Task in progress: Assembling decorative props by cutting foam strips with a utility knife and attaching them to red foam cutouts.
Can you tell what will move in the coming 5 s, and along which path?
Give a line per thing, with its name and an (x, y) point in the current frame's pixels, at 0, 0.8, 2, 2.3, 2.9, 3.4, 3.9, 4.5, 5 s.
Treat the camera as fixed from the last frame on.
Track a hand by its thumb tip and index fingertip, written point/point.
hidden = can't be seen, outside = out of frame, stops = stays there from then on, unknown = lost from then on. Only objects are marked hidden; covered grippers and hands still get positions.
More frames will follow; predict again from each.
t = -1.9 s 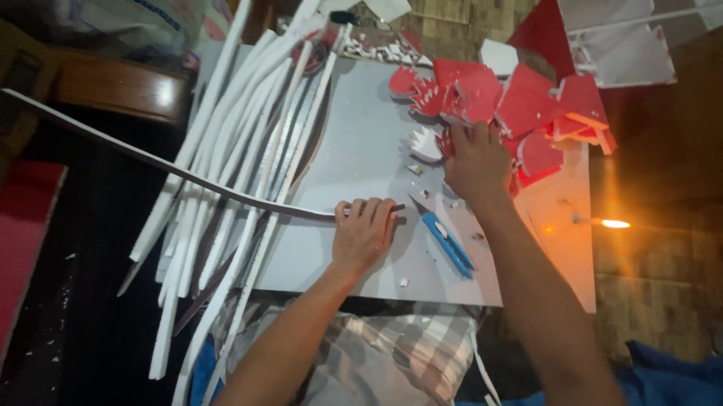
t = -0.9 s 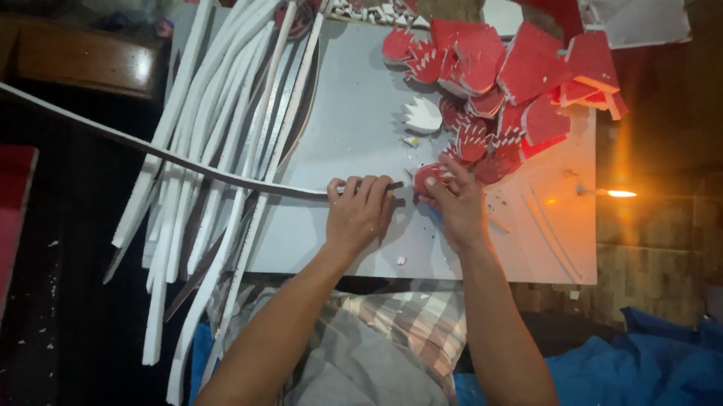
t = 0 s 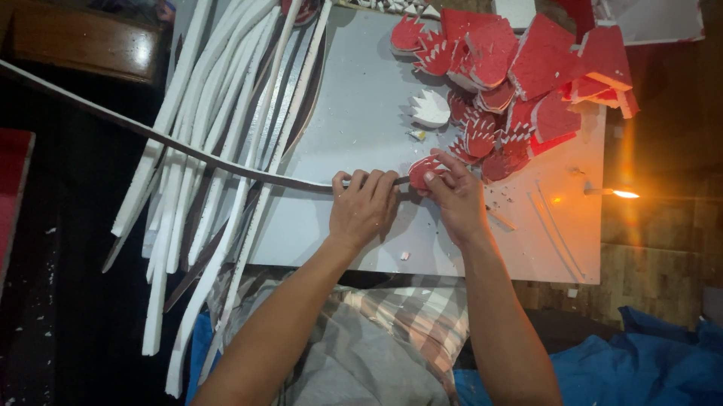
long brown and white foam strip: (198, 153) (198, 152) (198, 149) (196, 153) (170, 313) (269, 298) (326, 207) (332, 186) (343, 175)
red foam tulip cutout: (425, 173) (424, 173) (424, 172) (423, 172) (469, 103) (431, 5) outside (380, 0) (380, 0)
left hand: (397, 189)/(393, 178) (397, 188)/(392, 179) (399, 187)/(396, 177) (394, 186)/(395, 178) (422, 141)/(431, 128) (444, 176)/(396, 108) (235, 212)/(222, 194) (204, 139)/(192, 135) (191, 138)/(186, 134)
right hand: (428, 178)/(435, 153) (425, 179)/(434, 154) (423, 177)/(432, 151) (465, 168)/(475, 149) (347, 235)/(328, 209) (329, 202)/(303, 184) (347, 141)/(338, 167) (336, 156)/(334, 172) (339, 159)/(333, 171)

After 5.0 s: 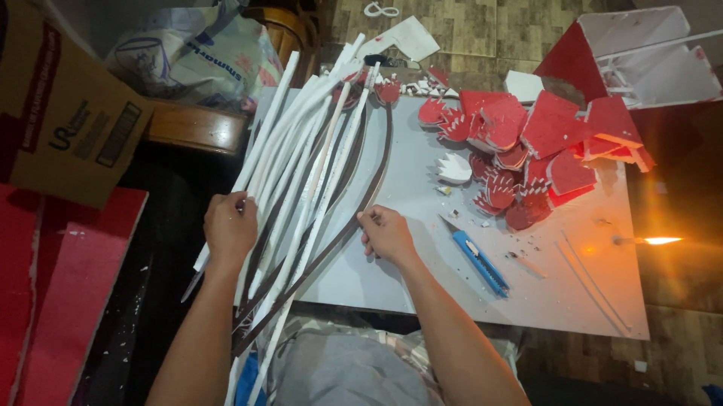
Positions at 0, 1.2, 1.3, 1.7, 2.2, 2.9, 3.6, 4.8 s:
long brown and white foam strip: (352, 226) (327, 242) stops
long brown and white foam strip: (241, 206) (279, 239) (308, 236) (419, 212) (450, 166) (422, 264) (448, 350) (445, 340)
blue utility knife: (478, 259) (478, 259) (478, 259) (478, 259) (478, 259) (478, 259) (478, 259) (421, 235)
left hand: (249, 202)/(246, 199) (291, 209)/(296, 211) (306, 234)/(312, 234) (395, 305)/(397, 290) (331, 238)/(335, 219) (397, 211)/(382, 184) (404, 226)/(401, 197) (403, 223)/(399, 201)
right hand: (364, 217)/(359, 227) (378, 207)/(384, 190) (387, 223)/(400, 187) (465, 313)/(472, 293) (452, 313)/(439, 290) (471, 383)/(461, 376) (508, 383)/(508, 365) (424, 255)/(424, 227)

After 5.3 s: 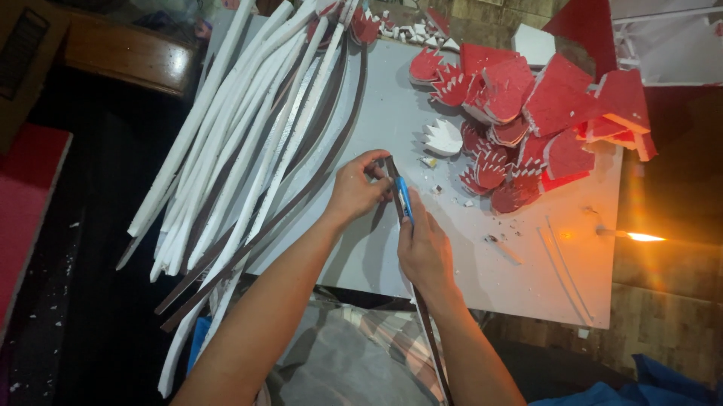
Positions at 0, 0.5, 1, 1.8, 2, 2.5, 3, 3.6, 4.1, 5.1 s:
blue utility knife: (404, 200) (403, 194) (402, 190) (398, 180) (396, 179) (398, 189) (408, 220) (429, 234) (410, 213) (398, 204)
right hand: (408, 219)/(409, 190) (409, 217)/(407, 188) (407, 216)/(408, 185) (407, 212)/(406, 181) (406, 211)/(405, 179) (409, 221)/(407, 191) (419, 254)/(418, 223) (438, 257)/(435, 222) (416, 240)/(418, 204) (410, 227)/(407, 197)

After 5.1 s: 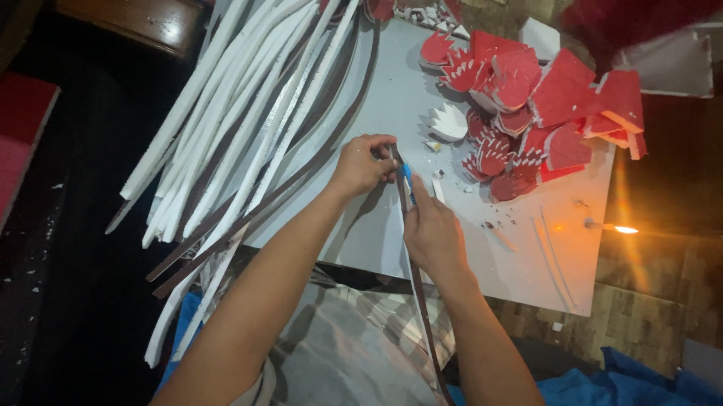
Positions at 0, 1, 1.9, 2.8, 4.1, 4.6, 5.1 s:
blue utility knife: (409, 183) (422, 191) (411, 192) (410, 189) (442, 198) (460, 246) (467, 245)
right hand: (417, 208)/(414, 178) (425, 221)/(427, 187) (418, 220)/(416, 188) (420, 218)/(416, 186) (438, 215)/(442, 199) (463, 261)/(468, 245) (414, 259)/(417, 243)

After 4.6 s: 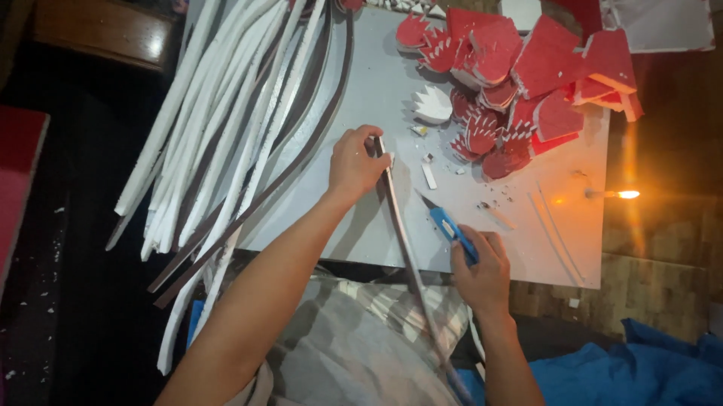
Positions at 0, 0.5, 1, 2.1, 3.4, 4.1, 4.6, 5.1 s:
long brown and white foam strip: (416, 282) (424, 285) (427, 271) (396, 166) (272, 73) (296, 80) (305, 80) (307, 83)
blue utility knife: (451, 229) (455, 227) (455, 227) (447, 214) (501, 209) (421, 230) (424, 231) (408, 218)
left hand: (386, 160)/(378, 138) (384, 157)/(376, 132) (412, 179)/(407, 158) (343, 12)/(368, 37) (346, 144)/(357, 147) (357, 169)/(369, 172) (370, 191)/(374, 177) (371, 192)/(372, 182)
right hand: (456, 243)/(460, 227) (405, 246)/(408, 230) (419, 234)/(415, 221) (451, 220)/(455, 199) (490, 226)/(513, 205) (421, 246)/(420, 216) (425, 243)/(424, 217) (417, 240)/(411, 212)

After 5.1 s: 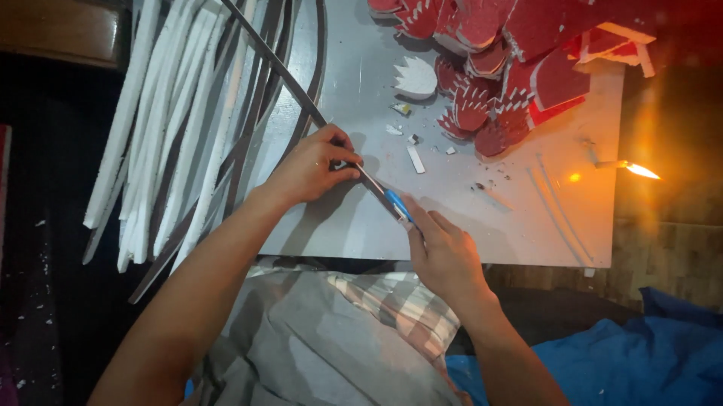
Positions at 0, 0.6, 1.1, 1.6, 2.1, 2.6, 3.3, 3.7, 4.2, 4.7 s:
long brown and white foam strip: (277, 65) (280, 69) (281, 69) (282, 71) (282, 68) (283, 68) (259, 46) (196, 69) (285, 61) (237, 114)
blue utility knife: (398, 205) (393, 204) (399, 209) (407, 220) (408, 220) (416, 239) (440, 203) (421, 172) stops
left hand: (359, 179)/(360, 167) (357, 178)/(357, 168) (358, 178)/(357, 167) (366, 184)/(362, 163) (374, 193)/(361, 171) (370, 190)/(361, 169) (361, 190)/(366, 164) (360, 190)/(353, 164) (295, 199)/(297, 171) (340, 273)/(338, 272)
right hand: (410, 228)/(402, 198) (413, 227)/(402, 199) (422, 232)/(410, 208) (427, 245)/(418, 218) (430, 246)/(418, 218) (432, 270)/(429, 233) (440, 217)/(440, 202) (409, 205)/(399, 180) (397, 214)/(410, 203) (420, 245)/(424, 225)

